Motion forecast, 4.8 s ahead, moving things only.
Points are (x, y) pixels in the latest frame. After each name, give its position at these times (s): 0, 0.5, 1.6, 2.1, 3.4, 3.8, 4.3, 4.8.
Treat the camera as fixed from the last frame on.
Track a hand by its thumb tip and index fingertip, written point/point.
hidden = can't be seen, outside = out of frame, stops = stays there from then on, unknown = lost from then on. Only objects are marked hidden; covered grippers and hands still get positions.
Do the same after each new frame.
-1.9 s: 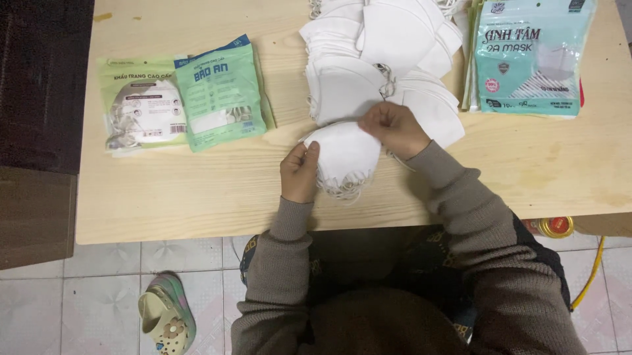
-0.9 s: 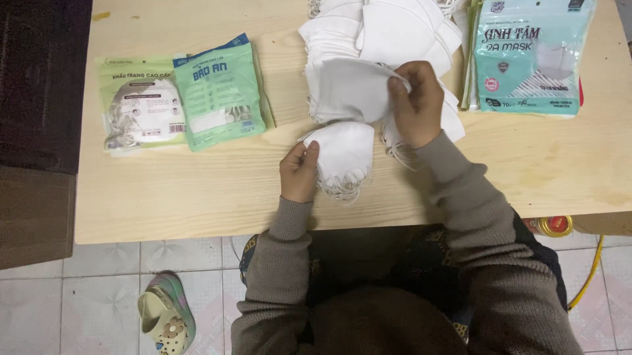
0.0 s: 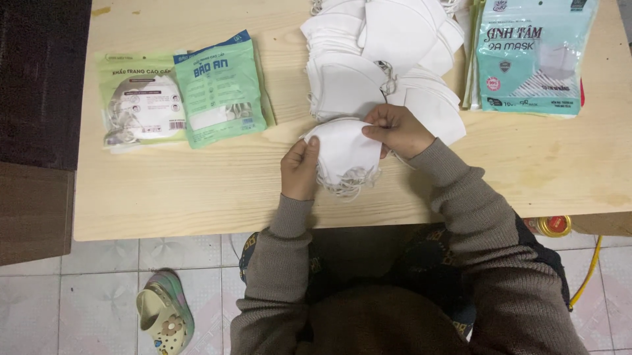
stack of white face masks: (344, 151) (343, 151) (355, 138) (355, 127) (344, 141) stops
bunch of white face masks: hidden hidden hidden hidden (272, 123) (290, 139) (330, 162) (344, 160)
white folded face mask: (347, 87) (347, 87) (350, 122) hidden hidden hidden hidden hidden
white folded face mask: hidden hidden hidden hidden (334, 110) (353, 107) (347, 164) (346, 160)
left hand: (310, 143)/(316, 143) (308, 146)/(312, 144) (321, 123)/(326, 117) (327, 103)/(330, 97) (234, 116)/(233, 105) (259, 131)/(266, 126) (301, 146)/(308, 138) (313, 145)/(320, 134)
right hand: (362, 131)/(365, 126) (368, 110)/(378, 88) (371, 110)/(378, 105) (370, 112)/(375, 105) (340, 122)/(345, 107) (362, 95)/(369, 87) (354, 143)/(350, 138) (349, 138)/(346, 135)

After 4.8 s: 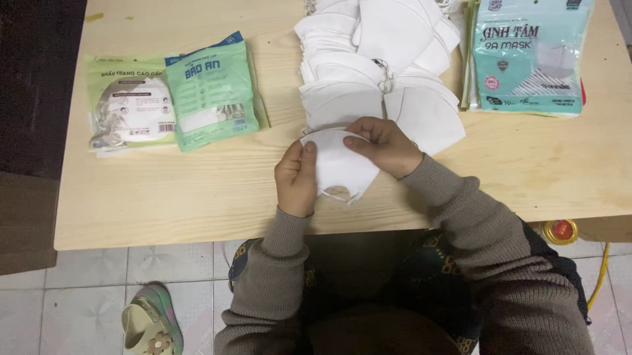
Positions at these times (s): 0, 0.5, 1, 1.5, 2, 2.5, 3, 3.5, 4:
bunch of white face masks: (341, 161) (291, 140) (296, 140) (322, 152) (323, 148) (290, 135) (285, 133) (325, 151) (326, 151)
white folded face mask: hidden (337, 115) (348, 115) (332, 149) hidden hidden hidden hidden hidden
white folded face mask: hidden hidden hidden hidden hidden (340, 115) (352, 111) (333, 149) hidden
left hand: (309, 145)/(315, 134) (253, 142)/(260, 133) (264, 139)/(270, 128) (285, 139)/(293, 130) (295, 139)/(297, 124) (259, 138)/(255, 123) (258, 138)/(255, 123) (288, 136)/(295, 125) (295, 137)/(294, 121)
right hand: (346, 138)/(342, 136) (347, 124)/(348, 90) (364, 101)/(368, 95) (352, 128)/(354, 119) (351, 120)/(351, 119) (353, 125)/(355, 94) (373, 106)/(380, 97) (344, 138)/(346, 134) (343, 134)/(344, 131)

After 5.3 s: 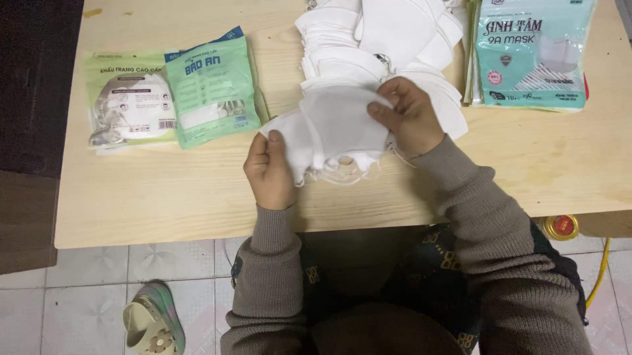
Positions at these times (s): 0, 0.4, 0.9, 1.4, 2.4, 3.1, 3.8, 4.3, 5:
bunch of white face masks: (296, 144) (323, 147) (321, 143) (324, 143) (311, 137) (265, 134) (300, 141) (301, 141) (295, 141)
white folded face mask: (346, 120) (331, 138) hidden hidden hidden hidden hidden hidden hidden
white folded face mask: hidden hidden hidden hidden hidden (339, 111) (359, 103) stops
left hand: (270, 140)/(275, 130) (281, 134)/(288, 124) (280, 140)/(284, 131) (282, 135)/(286, 125) (291, 141)/(245, 111) (256, 143)/(252, 125) (284, 142)/(281, 125) (285, 142)/(282, 126) (281, 138)/(279, 124)
right hand: (364, 106)/(374, 93) (352, 121)/(357, 112) (349, 122)/(357, 113) (352, 121)/(356, 114) (352, 120)/(356, 102) (363, 106)/(370, 97) (390, 91)/(393, 84) (383, 101)/(388, 86) (384, 87)/(388, 80)

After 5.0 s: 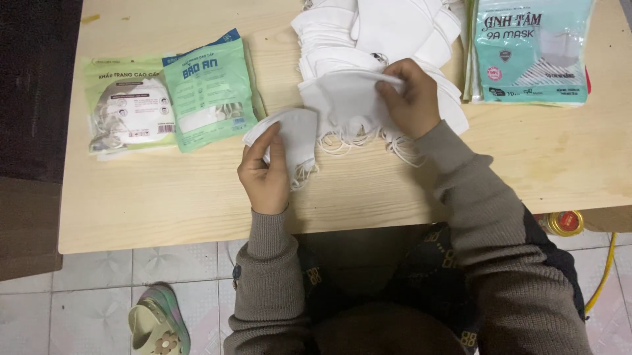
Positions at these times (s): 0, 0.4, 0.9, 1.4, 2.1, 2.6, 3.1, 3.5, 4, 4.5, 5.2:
bunch of white face masks: (291, 140) (316, 147) (291, 138) (293, 141) (327, 151) (324, 153) (324, 158) (322, 159) (334, 161) (315, 147) (305, 145)
white folded face mask: (354, 97) (334, 145) hidden hidden hidden hidden hidden hidden hidden hidden hidden
white folded face mask: hidden hidden (351, 97) (349, 103) (332, 142) (329, 148) (328, 153) (344, 142) (343, 163) hidden hidden
left hand: (276, 138)/(274, 124) (292, 135)/(292, 124) (272, 137)/(273, 126) (272, 137)/(274, 128) (284, 134)/(297, 129) (289, 140)/(300, 135) (300, 139)/(308, 134) (290, 138)/(300, 134) (300, 138)/(316, 135) (291, 136)/(294, 127) (285, 138)/(285, 128)
right hand: (380, 84)/(383, 77) (346, 128)/(346, 119) (372, 103)/(379, 75) (377, 90)/(379, 83) (344, 126)/(346, 109) (339, 135)/(342, 115) (334, 143)/(334, 132) (354, 134)/(353, 110) (345, 149)/(339, 121) (352, 113)/(354, 94) (363, 97)/(368, 84)

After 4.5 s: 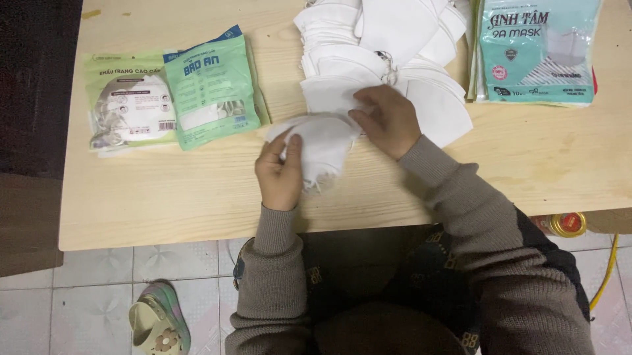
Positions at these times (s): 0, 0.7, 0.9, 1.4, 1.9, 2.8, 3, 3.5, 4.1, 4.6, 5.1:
bunch of white face masks: (317, 146) (307, 144) (306, 145) (322, 142) (307, 138) (282, 135) (296, 136) (342, 134) (355, 114) (340, 114) (346, 125)
white folded face mask: (334, 98) (342, 99) (357, 85) (329, 132) hidden hidden hidden hidden hidden hidden hidden
white folded face mask: hidden hidden hidden hidden (337, 90) (346, 89) (392, 54) (397, 53) (399, 52) (410, 46) (359, 116)
left hand: (293, 135)/(296, 126) (287, 137)/(288, 126) (284, 137)/(287, 128) (279, 132)/(292, 125) (275, 133)/(277, 122) (259, 138)/(256, 125) (272, 138)/(272, 126) (312, 120)/(319, 110) (330, 98)/(334, 86) (307, 99)/(314, 88) (302, 109)/(310, 95)
right hand: (356, 112)/(357, 93) (366, 95)/(372, 83) (375, 82)/(386, 81) (339, 126)/(342, 118) (346, 119)/(346, 112) (366, 98)/(373, 84) (417, 69)/(425, 49) (413, 62)/(431, 43) (429, 56)/(428, 50) (447, 30)/(459, 28) (388, 94)/(396, 87)

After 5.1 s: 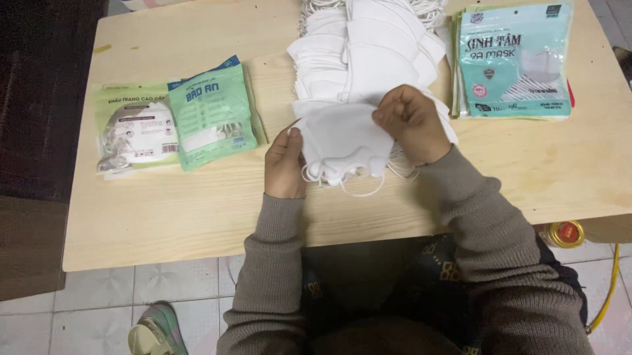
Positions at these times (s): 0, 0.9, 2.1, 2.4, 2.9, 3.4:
bunch of white face masks: (337, 143) (337, 144) (338, 144) (330, 138) (309, 136) (331, 141)
white folded face mask: hidden hidden (378, 70) (379, 73) (374, 72) (335, 134)
left hand: (295, 129)/(302, 117) (295, 129)/(300, 116) (317, 143)/(323, 125) (304, 138)/(311, 126) (292, 131)/(295, 123) (292, 125)/(310, 121)
right hand: (374, 114)/(381, 107) (375, 111)/(380, 104) (357, 107)/(364, 102) (387, 93)/(409, 60) (399, 68)/(411, 62) (359, 122)/(366, 113)

